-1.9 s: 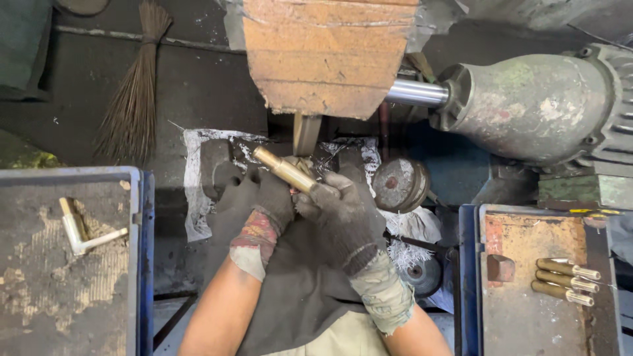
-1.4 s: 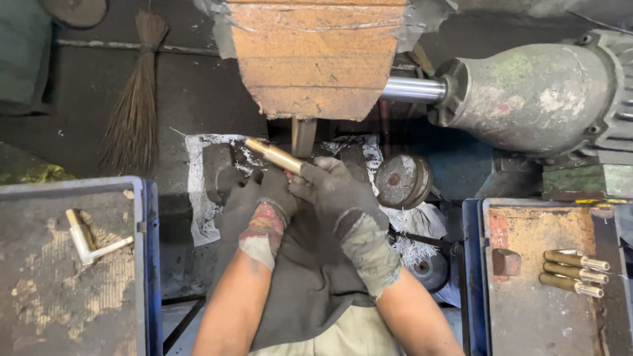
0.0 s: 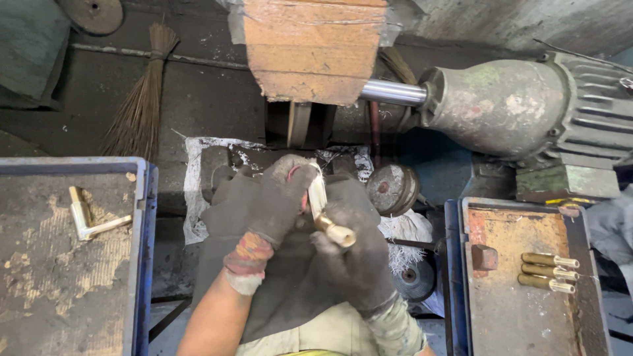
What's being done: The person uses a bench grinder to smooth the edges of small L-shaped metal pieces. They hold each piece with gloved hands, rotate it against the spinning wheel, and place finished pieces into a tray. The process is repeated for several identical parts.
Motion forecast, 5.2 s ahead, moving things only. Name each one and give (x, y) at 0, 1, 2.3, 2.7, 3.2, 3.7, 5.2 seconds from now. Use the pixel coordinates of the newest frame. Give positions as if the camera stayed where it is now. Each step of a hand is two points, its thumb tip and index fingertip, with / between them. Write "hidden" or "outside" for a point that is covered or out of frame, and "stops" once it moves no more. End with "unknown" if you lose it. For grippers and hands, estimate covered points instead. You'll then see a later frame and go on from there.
L-shaped brass handle: (322, 218) (320, 154) (321, 220) (311, 169) (309, 159) (314, 197) (323, 166)
left hand: (307, 171)/(311, 179) (296, 155)/(304, 165) (307, 167)/(324, 169) (297, 159)/(311, 162) (298, 162)/(309, 161) (306, 156)/(317, 160) (276, 150)/(287, 148)
right hand: (319, 235)/(332, 210) (321, 150)/(325, 141) (340, 223)/(341, 202) (331, 149)/(325, 151) (326, 135)/(322, 140) (333, 189)/(334, 177) (320, 176)/(323, 160)

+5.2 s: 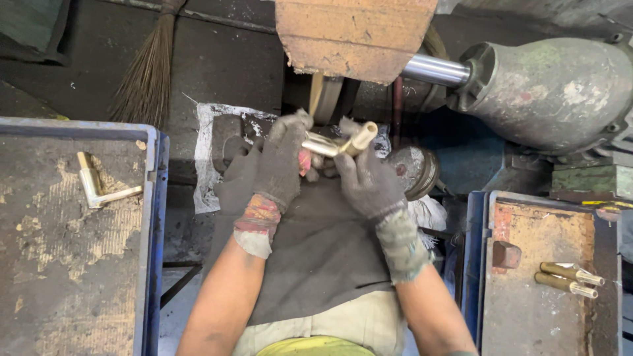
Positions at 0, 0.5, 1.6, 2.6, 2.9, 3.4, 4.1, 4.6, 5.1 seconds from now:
L-shaped brass handle: (348, 148) (344, 128) (337, 125) (334, 123) (333, 131) (329, 131) (336, 161) (465, 223) (557, 275)
left hand: (298, 127)/(309, 126) (297, 125)/(300, 125) (293, 121)/(296, 119) (287, 122)/(292, 123) (292, 121)/(295, 122) (285, 125)/(287, 138) (304, 136)/(306, 140) (326, 151)/(324, 161) (342, 156)/(332, 168)
right hand: (344, 159)/(348, 142) (339, 134)/(351, 113) (330, 134)/(345, 112) (323, 136)/(337, 111) (308, 145)/(338, 109) (308, 141)/(323, 118) (330, 144)/(334, 132) (477, 214)/(469, 205) (571, 280)/(572, 276)

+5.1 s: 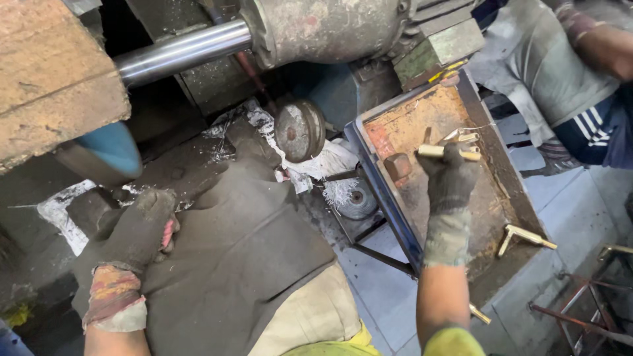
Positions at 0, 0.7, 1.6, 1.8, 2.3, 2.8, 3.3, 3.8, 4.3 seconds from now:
L-shaped brass handle: (437, 152) (432, 86) (428, 114) (428, 114) (431, 122) (434, 108) (436, 104) (426, 101) (426, 101)
reddish-brown polishing compound block: (398, 166) (398, 166) (398, 166) (398, 166) (398, 166) (398, 166) (398, 166) (394, 168) (334, 176)
left hand: (169, 198)/(173, 214) (164, 193)/(172, 206) (160, 216)/(162, 200) (159, 203)/(167, 214) (165, 202)/(165, 220) (163, 206)/(164, 223) (162, 204)/(164, 219) (167, 198)/(170, 214) (152, 207)/(159, 214)
right hand: (448, 149)/(449, 144) (424, 84)/(426, 95) (377, 157)/(400, 136) (401, 154)/(415, 143) (437, 131)/(442, 122) (445, 116)/(448, 111) (442, 97)/(463, 91) (387, 161)/(401, 143) (346, 161)/(341, 150)

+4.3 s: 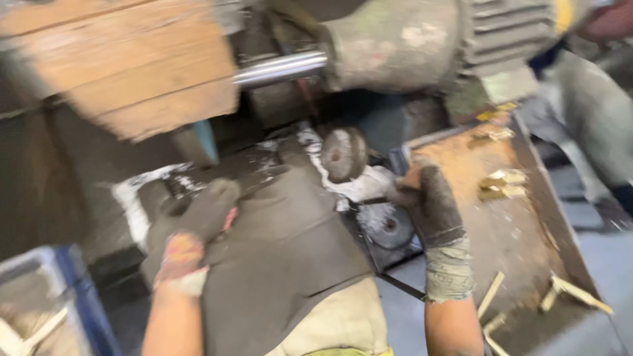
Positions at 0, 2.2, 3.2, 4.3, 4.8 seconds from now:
L-shaped brass handle: hidden outside (196, 252) (190, 176) (194, 175)
reddish-brown polishing compound block: (408, 188) hidden (446, 197) stops
left hand: (237, 189)/(238, 196) outside (118, 323)/(176, 288) (188, 174)/(205, 182) (186, 174)/(203, 177)
right hand: (418, 178)/(413, 168) (352, 200)/(356, 185) (257, 248)/(248, 236) (227, 168)/(226, 185) (234, 154)/(230, 183)

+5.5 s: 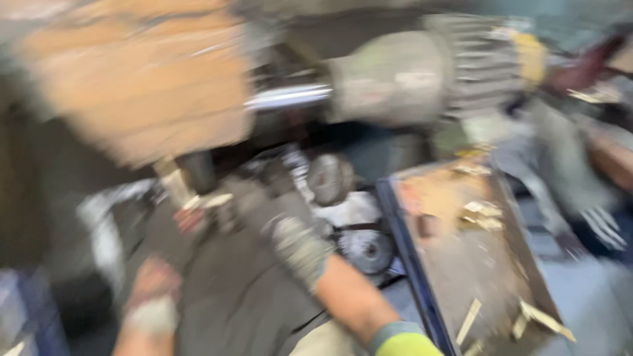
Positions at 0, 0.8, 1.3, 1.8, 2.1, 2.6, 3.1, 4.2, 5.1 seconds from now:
L-shaped brass handle: (182, 193) (196, 225) (188, 209) (193, 198) (193, 199) (189, 207) (184, 201) (188, 197) (192, 194)
left hand: (197, 189)/(210, 193) (190, 209)/(212, 209) (180, 203)/(203, 206) (186, 197)/(205, 203) (187, 197)/(205, 205) (186, 197)/(208, 205) (185, 199)/(200, 204) (180, 198)/(200, 207) (180, 192)/(200, 207)
right hand: (214, 194)/(213, 213) (244, 218)/(237, 207) (230, 206)/(232, 194) (232, 184)/(226, 210) (225, 181)/(227, 203) (227, 204)/(224, 219) (220, 197)/(215, 211) (225, 187)/(228, 201) (234, 183)/(226, 206)

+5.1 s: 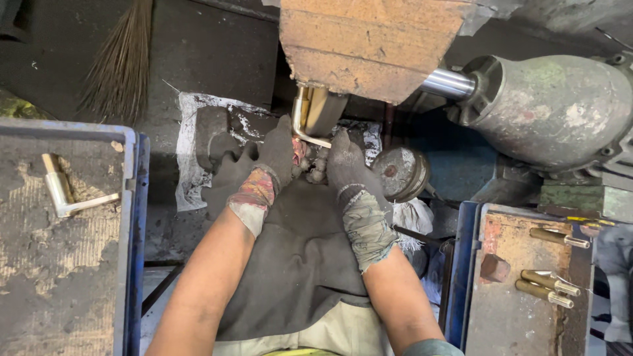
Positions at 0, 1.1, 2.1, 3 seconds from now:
L-shaped brass handle: (298, 123) (298, 144) (285, 129) (289, 126)
left hand: (286, 116)/(297, 138) (301, 165)/(298, 134) (296, 143)/(295, 127) (298, 132)/(297, 131)
right hand: (341, 131)/(322, 149) (345, 158)/(347, 146) (337, 132)/(312, 149) (336, 131)/(317, 146)

